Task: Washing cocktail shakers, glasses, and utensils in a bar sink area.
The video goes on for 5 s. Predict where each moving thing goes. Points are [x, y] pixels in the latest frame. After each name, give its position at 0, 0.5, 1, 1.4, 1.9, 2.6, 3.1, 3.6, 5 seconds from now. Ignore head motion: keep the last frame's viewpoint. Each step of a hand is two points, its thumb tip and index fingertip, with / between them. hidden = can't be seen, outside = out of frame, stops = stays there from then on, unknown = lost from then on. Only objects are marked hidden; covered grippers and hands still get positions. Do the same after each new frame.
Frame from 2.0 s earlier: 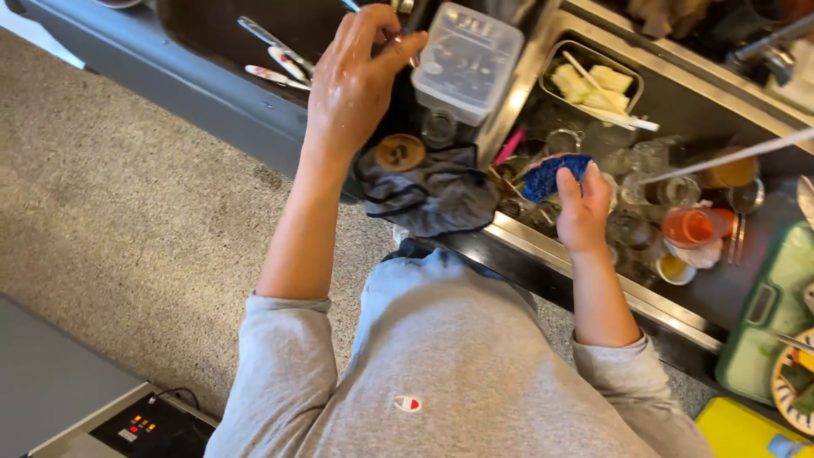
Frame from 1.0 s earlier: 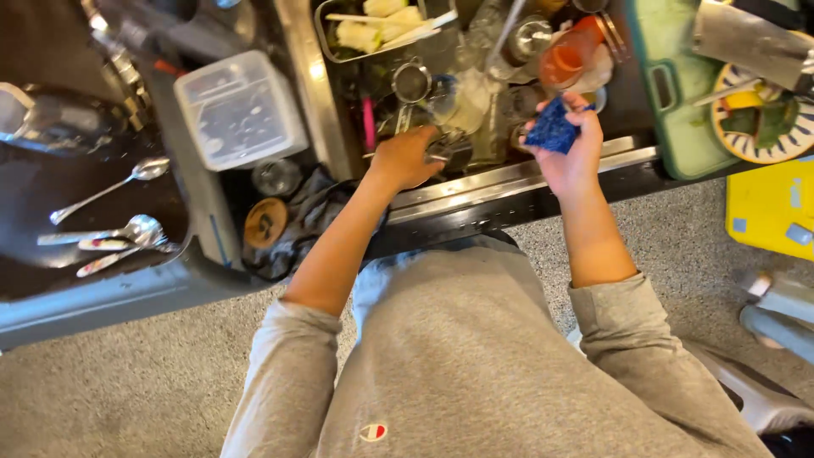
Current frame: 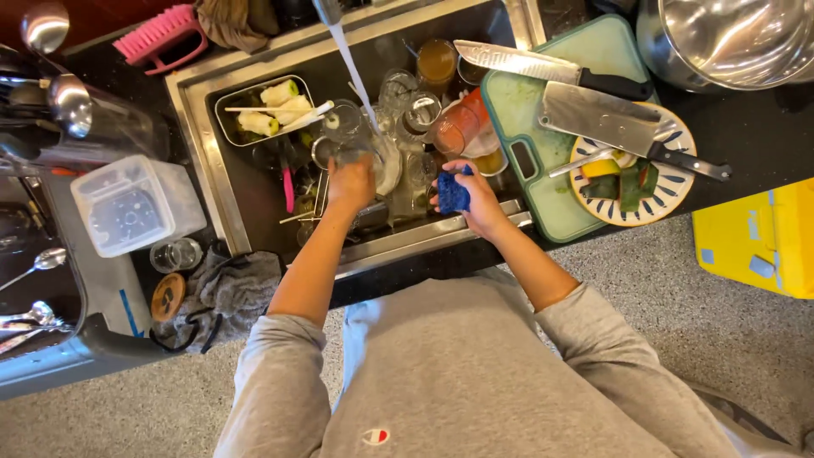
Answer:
blue scrub sponge: [453, 191] [456, 187] [461, 183] [451, 180] [445, 155] [414, 174] [445, 153] [419, 163] outside
clear drinking glass: [373, 159] [399, 134] [376, 138] [375, 132] [416, 173] [402, 169] [406, 168] [399, 164] [395, 141]
left hand: [370, 172]/[368, 163] [381, 125]/[385, 129] [350, 123]/[377, 123] [350, 113]/[386, 121] [424, 193]/[414, 153] [402, 181]/[402, 135] [404, 185]/[404, 154] [362, 154]/[389, 161] [365, 147]/[396, 140]
right hand: [460, 176]/[449, 166] [466, 171]/[452, 162] [462, 177]/[463, 165] [451, 176]/[455, 164] [452, 147]/[448, 141] [410, 150]/[398, 156] [427, 136]/[424, 161] [426, 140]/[418, 144] outside

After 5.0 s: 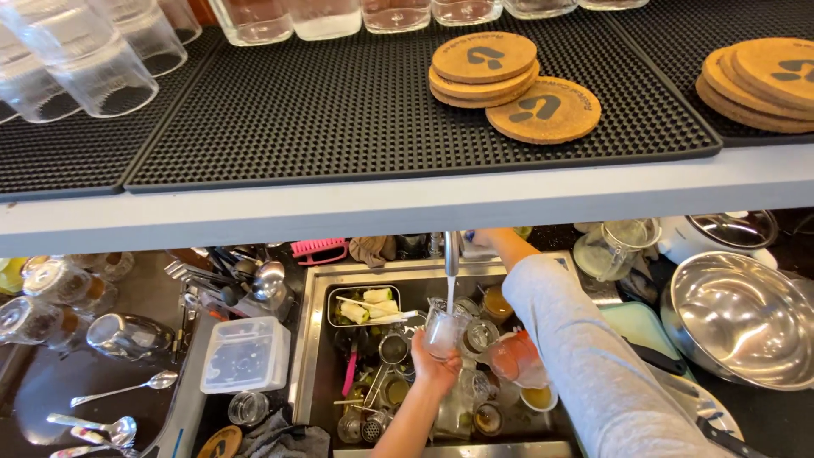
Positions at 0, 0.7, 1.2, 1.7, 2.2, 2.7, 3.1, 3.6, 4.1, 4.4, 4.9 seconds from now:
blue scrub sponge: [469, 237] [468, 334] [469, 350] [457, 360] [458, 339] [461, 345] [487, 331] [491, 338] [481, 228] stops
clear drinking glass: [444, 331] [459, 339] [460, 354] [457, 357] [444, 345] [450, 352] [444, 333] [458, 310] [438, 330] [435, 315] [429, 320]
left hand: [420, 330]/[445, 331] [431, 333]/[449, 339] [450, 338]/[458, 351] [445, 345]/[449, 335] [448, 346]/[432, 331] [446, 364]/[442, 337] [434, 329]/[431, 331] [459, 304]/[443, 294] [414, 330]/[427, 335] [428, 317]/[418, 305] [407, 308]/[434, 320]
right hand: [449, 188]/[450, 179] [481, 330]/[479, 329] [465, 351]/[464, 350] [451, 375]/[449, 359] [463, 350]/[455, 338] [463, 351]/[459, 351] [494, 331]/[487, 335] [502, 336]/[501, 334] [494, 246]/[490, 245] [433, 293]/[433, 287] [420, 309]/[421, 292]

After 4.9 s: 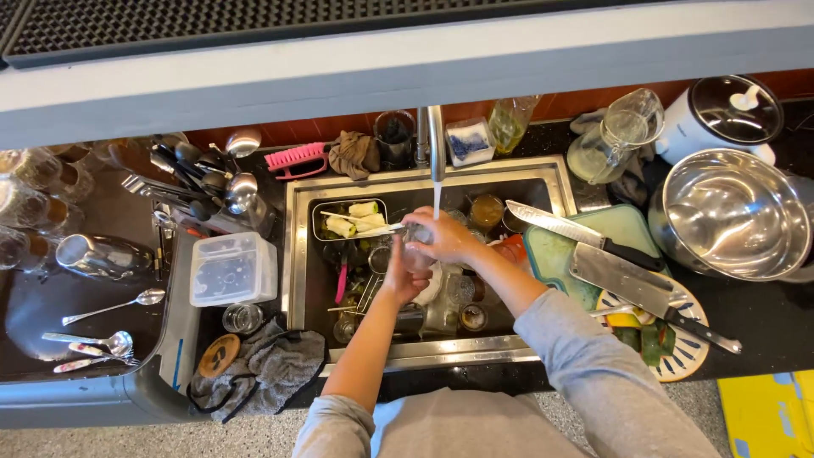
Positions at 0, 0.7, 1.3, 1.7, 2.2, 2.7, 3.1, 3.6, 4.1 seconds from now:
clear drinking glass: [418, 244] [420, 244] [447, 244] [443, 229] [434, 258] [442, 235] [450, 248] [430, 241] [440, 249]
left hand: [395, 233]/[423, 243] [396, 238]/[432, 247] [452, 226]/[430, 215] [427, 214]/[446, 231] [418, 241]/[426, 245] [452, 238]/[431, 221] [446, 230]/[439, 230] [408, 244]/[424, 238] [414, 251]/[438, 261]
right hand: [409, 234]/[410, 216] [410, 242]/[406, 218] [459, 222]/[438, 225] [454, 216]/[456, 200] [421, 251]/[413, 259] [457, 214]/[449, 230] [470, 225]/[455, 223] [421, 232]/[426, 217] [431, 244]/[434, 224]

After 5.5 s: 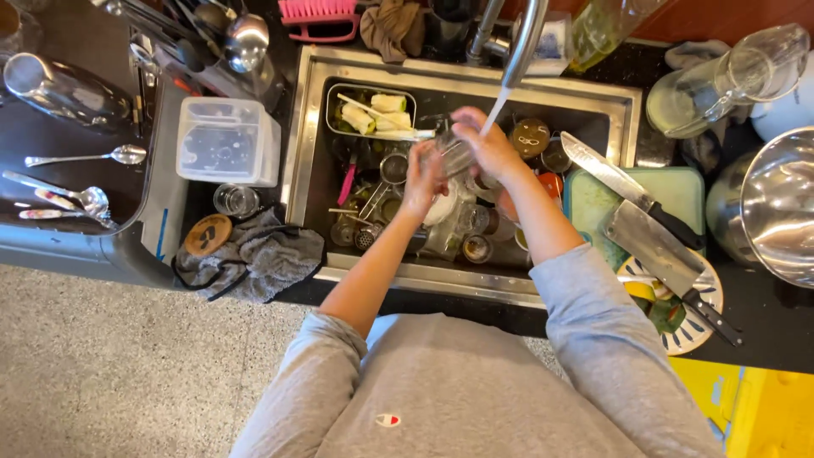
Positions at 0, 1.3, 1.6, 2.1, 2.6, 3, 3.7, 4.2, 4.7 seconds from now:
clear drinking glass: [453, 151] [444, 149] [447, 163] [493, 144] [452, 152] [466, 149] [441, 141] [443, 166] [435, 177]
left hand: [427, 144]/[441, 150] [423, 135]/[441, 139] [437, 139]/[437, 138] [503, 140]/[495, 114] [411, 156]/[427, 169] [456, 128]/[449, 126] [412, 135]/[430, 139] [395, 160]/[410, 167] [417, 159]/[421, 159]
right hand: [448, 131]/[446, 116] [429, 151]/[432, 145] [444, 138]/[433, 149] [509, 130]/[481, 126] [440, 151]/[441, 123] [486, 140]/[476, 128] [420, 122]/[422, 106] [431, 152]/[438, 119] [454, 169]/[452, 144]

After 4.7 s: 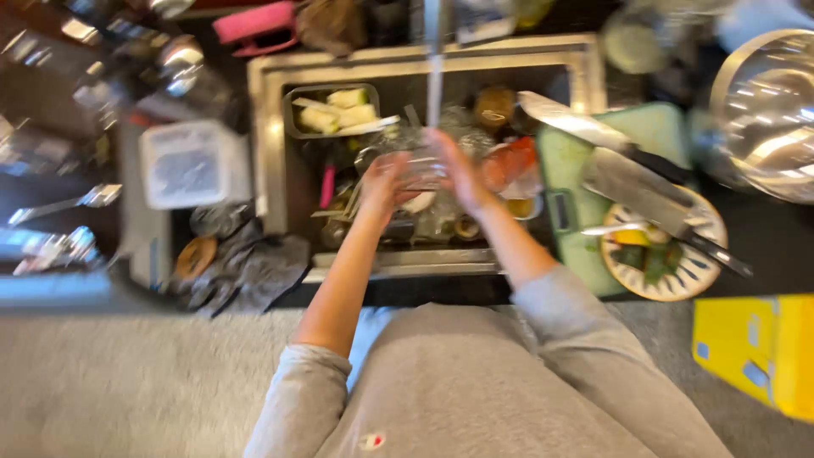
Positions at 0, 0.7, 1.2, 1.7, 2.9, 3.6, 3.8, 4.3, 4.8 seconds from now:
clear drinking glass: [417, 169] [410, 202] [317, 216] outside outside outside hidden hidden hidden
left hand: [398, 154]/[403, 153] [417, 210]/[387, 174] [341, 234]/[293, 187] outside [10, 154]/outside outside [69, 245]/[82, 248] [404, 204]/[403, 198] [450, 162]/[428, 147]
right hand: [437, 159]/[432, 134] [428, 230]/[436, 173] [349, 224]/[349, 166] [178, 245]/[181, 245] [58, 239]/[11, 190] [236, 235]/[249, 250] [365, 199]/[377, 229] [459, 120]/[465, 141] [501, 229]/[503, 231]

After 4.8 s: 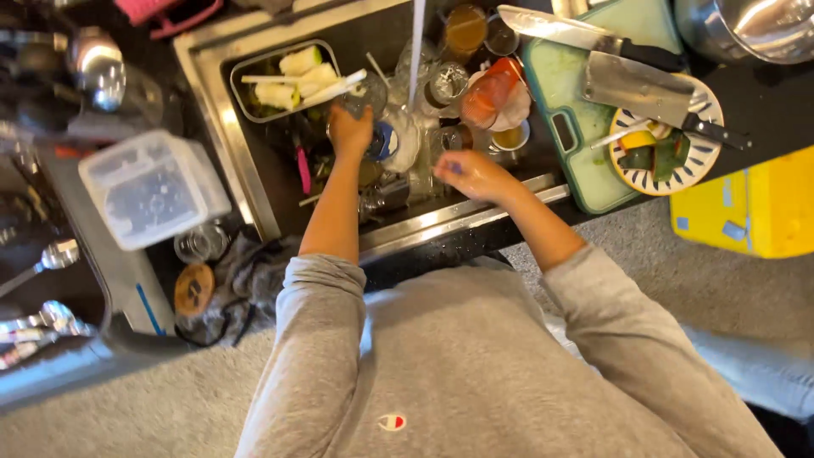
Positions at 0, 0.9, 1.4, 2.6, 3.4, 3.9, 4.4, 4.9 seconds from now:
blue scrub sponge: outside outside outside outside outside [455, 117] [463, 121] [446, 141]
bunch of long metal spoons: hidden hidden [409, 92] [379, 93] [383, 136] [428, 102] [458, 118] [461, 102]
left hand: [371, 107]/[343, 98] [389, 97]/[376, 102] [395, 45]/[383, 60] [400, 98]/[406, 100] [378, 161]/[377, 159] [420, 135]/[420, 141] [445, 142]/[442, 155] [432, 160]/[438, 169]
right hand: [436, 167]/[440, 167] [440, 179]/[445, 170] [434, 125]/[427, 123] outside outside [468, 103]/[457, 91] [476, 77]/[472, 106] [450, 90]/[455, 114]

